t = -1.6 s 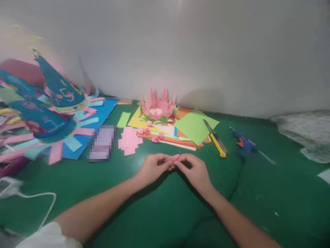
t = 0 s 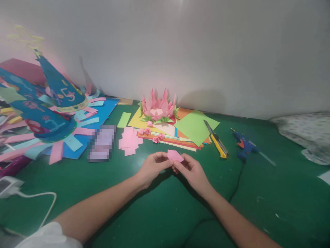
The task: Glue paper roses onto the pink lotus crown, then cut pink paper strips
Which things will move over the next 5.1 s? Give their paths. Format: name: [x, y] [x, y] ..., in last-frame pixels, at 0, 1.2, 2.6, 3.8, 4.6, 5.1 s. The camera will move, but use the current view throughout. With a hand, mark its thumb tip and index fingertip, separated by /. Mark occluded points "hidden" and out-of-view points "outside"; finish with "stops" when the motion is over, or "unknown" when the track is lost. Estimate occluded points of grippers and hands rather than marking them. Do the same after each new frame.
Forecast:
small folded pink paper: [175, 156] [174, 168] [172, 166] stops
left hand: [177, 160]/[175, 159] [177, 163]/[173, 167] [175, 161]/[171, 164] [174, 163]/[172, 163] [179, 167]/[174, 166] [177, 163]/[173, 163]
right hand: [174, 162]/[177, 167] [176, 163]/[177, 166] [181, 161]/[179, 161] [175, 163]/[175, 163] [177, 164]/[176, 166] [180, 167]/[171, 164]

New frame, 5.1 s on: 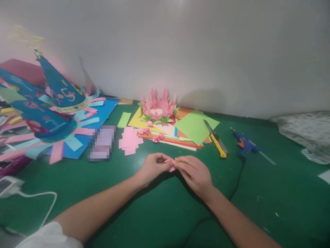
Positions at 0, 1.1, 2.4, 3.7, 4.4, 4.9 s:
small folded pink paper: [171, 165] [175, 165] [176, 173] [176, 173] [177, 173] [176, 170]
left hand: [177, 162]/[173, 163] [175, 162]/[173, 159] [174, 171]/[175, 170] [175, 172]/[173, 172] [178, 173]/[176, 169] [177, 171]/[171, 169]
right hand: [180, 167]/[171, 164] [177, 163]/[177, 163] [176, 170]/[176, 167] [177, 170]/[178, 171] [178, 168]/[180, 170] [178, 167]/[180, 168]

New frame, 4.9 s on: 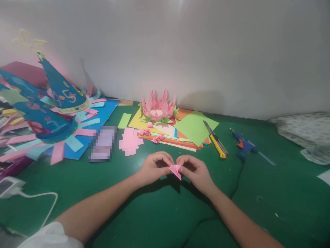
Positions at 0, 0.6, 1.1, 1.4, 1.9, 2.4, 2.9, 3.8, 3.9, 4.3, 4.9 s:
small folded pink paper: [176, 170] [177, 168] [176, 165] [175, 164] [175, 164] [176, 165] [174, 167] stops
left hand: [177, 172]/[171, 169] [177, 168]/[173, 166] [175, 163]/[171, 163] [176, 159]/[172, 162] [175, 159]/[172, 162] [176, 167]/[172, 161] [177, 166]/[172, 163] [176, 166]/[174, 164] [177, 166]/[174, 163] [175, 164]/[175, 163] [171, 162]/[176, 162]
right hand: [178, 167]/[180, 168] [177, 166]/[177, 166] [178, 164]/[181, 168] [177, 162]/[176, 165] [177, 161]/[177, 165] [176, 162]/[176, 164] [174, 165]/[178, 166] [174, 165]/[176, 164] [174, 164]/[176, 164] [177, 164]/[178, 164] [175, 164]/[175, 163]

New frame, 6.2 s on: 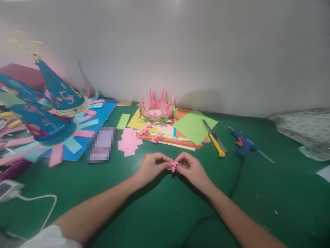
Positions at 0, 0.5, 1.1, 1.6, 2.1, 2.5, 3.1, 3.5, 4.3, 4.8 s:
small folded pink paper: [173, 165] [171, 160] [170, 155] [171, 159] [169, 158] [169, 160] [170, 158] [171, 162] [169, 166] [169, 161]
left hand: [173, 165]/[174, 163] [172, 157]/[169, 158] [166, 156]/[169, 155] [172, 158]/[170, 160] [172, 155]/[168, 155] [174, 157]/[168, 158] [172, 157]/[171, 155] [173, 161]/[170, 161] [174, 163]/[171, 160] [172, 156]/[167, 158]
right hand: [173, 164]/[177, 164] [175, 160]/[178, 160] [171, 163]/[170, 164] [176, 162]/[172, 162] [177, 161]/[175, 162] [173, 165]/[172, 165] [178, 161]/[176, 159] [175, 167]/[172, 165] [174, 166]/[170, 168] [172, 165]/[173, 163]

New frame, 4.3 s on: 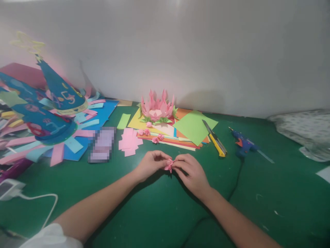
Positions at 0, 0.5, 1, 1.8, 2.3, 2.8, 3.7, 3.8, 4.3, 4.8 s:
small folded pink paper: [170, 165] [170, 161] [171, 157] [172, 159] [171, 160] [172, 160] [172, 159] [172, 159] [170, 159] [172, 163]
left hand: [174, 163]/[171, 160] [173, 156]/[168, 158] [170, 158]/[169, 159] [174, 160]/[174, 155] [174, 159]/[173, 155] [171, 156]/[174, 158] [173, 157]/[172, 158] [173, 158]/[172, 158] [174, 163]/[171, 159] [176, 166]/[172, 162]
right hand: [174, 165]/[170, 167] [172, 165]/[173, 163] [175, 162]/[174, 165] [176, 160]/[174, 162] [175, 162]/[173, 163] [177, 161]/[174, 161] [176, 161]/[175, 158] [176, 162]/[175, 159] [175, 160]/[174, 162] [175, 163]/[176, 165]

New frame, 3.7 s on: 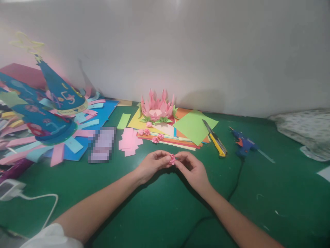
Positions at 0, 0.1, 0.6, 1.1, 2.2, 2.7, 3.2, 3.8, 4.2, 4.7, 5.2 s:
small folded pink paper: [172, 159] [172, 159] [170, 158] [172, 163] [174, 168] [171, 160] [174, 160] [175, 165] [175, 168] [174, 164] [173, 168]
left hand: [173, 157]/[172, 157] [173, 158]/[172, 158] [174, 163]/[171, 159] [176, 166]/[172, 162] [177, 161]/[175, 164] [173, 159]/[173, 157] [170, 164]/[177, 162] [176, 165]/[178, 162] [178, 165]/[177, 164] [177, 161]/[175, 161] [177, 160]/[172, 164]
right hand: [176, 161]/[175, 158] [176, 162]/[176, 159] [175, 159]/[174, 162] [175, 163]/[176, 165] [180, 167]/[177, 170] [177, 158]/[177, 161] [175, 161]/[174, 163] [180, 166]/[183, 172] [177, 168]/[180, 176] [176, 164]/[175, 165] [177, 167]/[175, 172]

